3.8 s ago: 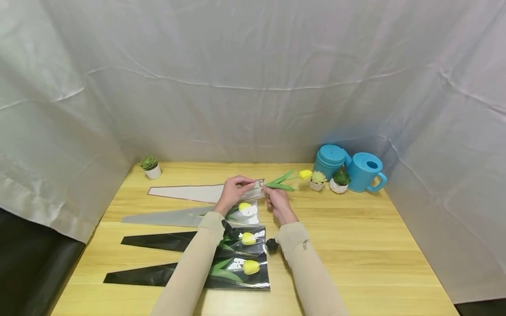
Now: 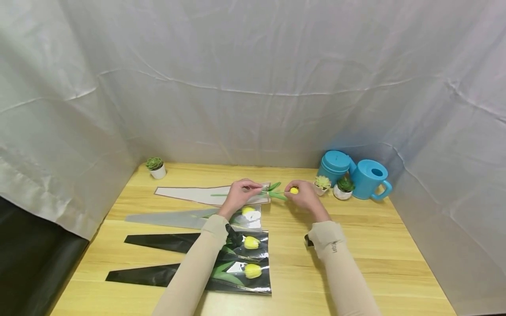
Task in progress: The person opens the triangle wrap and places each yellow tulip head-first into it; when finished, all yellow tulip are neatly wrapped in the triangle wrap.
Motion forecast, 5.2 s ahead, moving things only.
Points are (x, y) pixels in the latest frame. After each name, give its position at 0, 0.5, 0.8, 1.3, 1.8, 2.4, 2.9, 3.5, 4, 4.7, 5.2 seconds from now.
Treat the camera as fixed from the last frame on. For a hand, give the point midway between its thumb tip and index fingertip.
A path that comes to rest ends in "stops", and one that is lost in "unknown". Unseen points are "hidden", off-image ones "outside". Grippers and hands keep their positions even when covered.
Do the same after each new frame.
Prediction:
yellow tulip: (263, 192) (253, 193) (249, 193) (249, 194) (249, 194) (246, 194) (241, 194) (237, 196) (237, 196) (233, 199) (231, 198)
right hand: (287, 192) (279, 193) (276, 193) (278, 189) (282, 187) (281, 187) (278, 188) (277, 190) (279, 190) (277, 192) (273, 192)

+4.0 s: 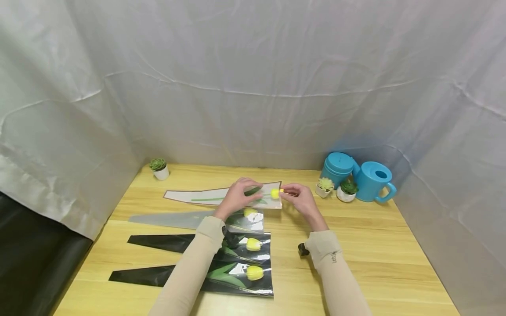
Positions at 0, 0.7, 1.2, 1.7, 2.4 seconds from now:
yellow tulip: (240, 197) (235, 200) (233, 200) (231, 199) (225, 200)

